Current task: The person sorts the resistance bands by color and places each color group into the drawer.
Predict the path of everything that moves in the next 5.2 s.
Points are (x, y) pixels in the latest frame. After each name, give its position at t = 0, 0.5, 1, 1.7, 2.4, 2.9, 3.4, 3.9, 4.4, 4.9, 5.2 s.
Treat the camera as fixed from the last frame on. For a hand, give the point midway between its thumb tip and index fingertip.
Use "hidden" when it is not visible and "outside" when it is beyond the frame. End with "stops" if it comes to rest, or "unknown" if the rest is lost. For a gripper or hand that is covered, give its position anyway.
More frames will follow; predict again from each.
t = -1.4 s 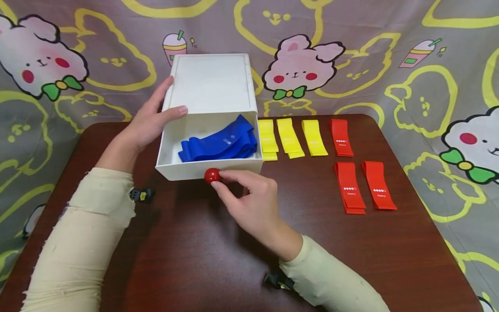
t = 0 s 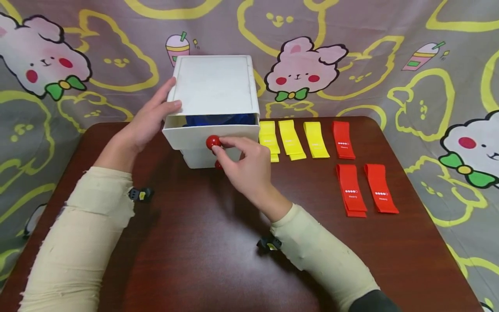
white middle drawer with red knob: (205, 155) (205, 155) (205, 155) (214, 147) (215, 152) (214, 159) (214, 167) stops
right hand: (215, 142) (216, 129) (221, 137) (215, 149) (215, 155) (214, 173) (215, 194) (216, 203) (228, 218) (281, 212) (307, 185)

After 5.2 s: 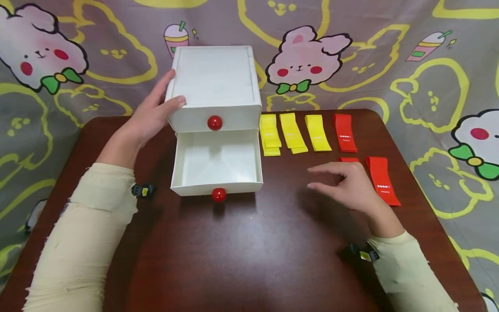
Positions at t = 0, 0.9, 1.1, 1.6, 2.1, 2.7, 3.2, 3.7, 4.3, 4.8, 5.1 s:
red resistance band: (349, 160) (349, 160) (354, 182) (353, 184) (351, 178) (340, 160) (318, 138) (274, 126) (212, 154) (216, 164) (222, 163)
right hand: (310, 179) (344, 158) (346, 159) (348, 163) (357, 157) (352, 142) (339, 118) (295, 102) (211, 138) (218, 144) (228, 141)

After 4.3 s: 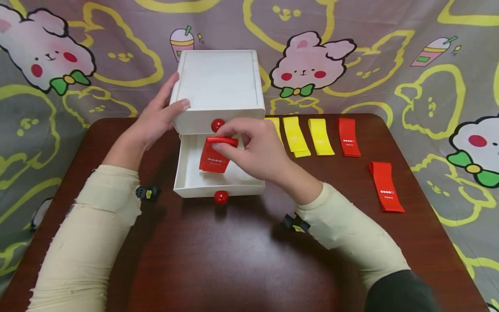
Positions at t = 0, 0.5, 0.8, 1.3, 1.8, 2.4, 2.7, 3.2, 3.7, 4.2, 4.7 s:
red resistance band: (215, 156) (219, 166) (225, 166) (229, 165) stops
right hand: (215, 140) (221, 147) (232, 144) (244, 143) (257, 143) (314, 148) (337, 152) (369, 158) (381, 161) (385, 163) (389, 168)

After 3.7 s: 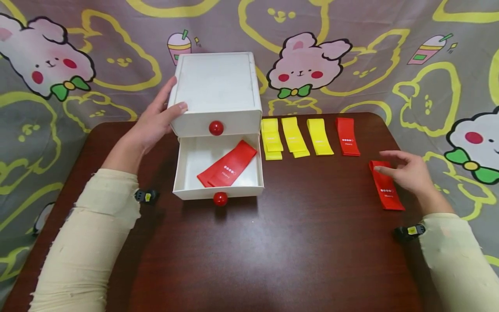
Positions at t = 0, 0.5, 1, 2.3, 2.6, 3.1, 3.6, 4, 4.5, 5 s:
red resistance band: (387, 186) (386, 185) (385, 187) (349, 152) (327, 142) (288, 123) (236, 141) (202, 154) (201, 169) (216, 170)
right hand: (379, 159) (383, 162) (388, 167) (372, 142) (358, 126) (324, 101) (258, 119) (213, 138) (209, 152) (227, 150)

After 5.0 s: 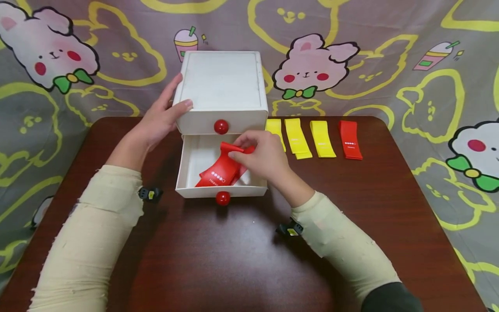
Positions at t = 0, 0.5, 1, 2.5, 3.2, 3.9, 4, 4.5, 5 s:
red resistance band: (221, 169) (231, 165) (239, 163) stops
right hand: (232, 149) (246, 148) (265, 149) (342, 118) (350, 119) (349, 124) (349, 124) (353, 128) (363, 131)

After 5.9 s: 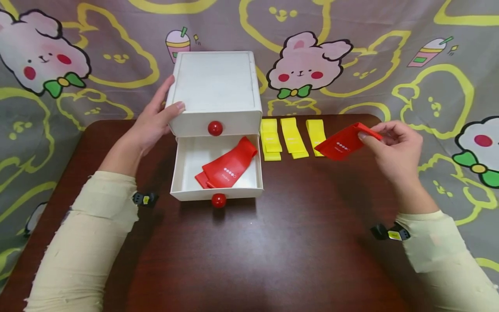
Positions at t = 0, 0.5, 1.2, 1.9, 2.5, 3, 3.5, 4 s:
red resistance band: (343, 143) (311, 137) (230, 157) (197, 169) (209, 167) (219, 167) (223, 164) (223, 164)
right hand: (368, 130) (338, 121) (246, 139) (203, 156) (219, 149) (233, 148) (247, 154) (240, 190)

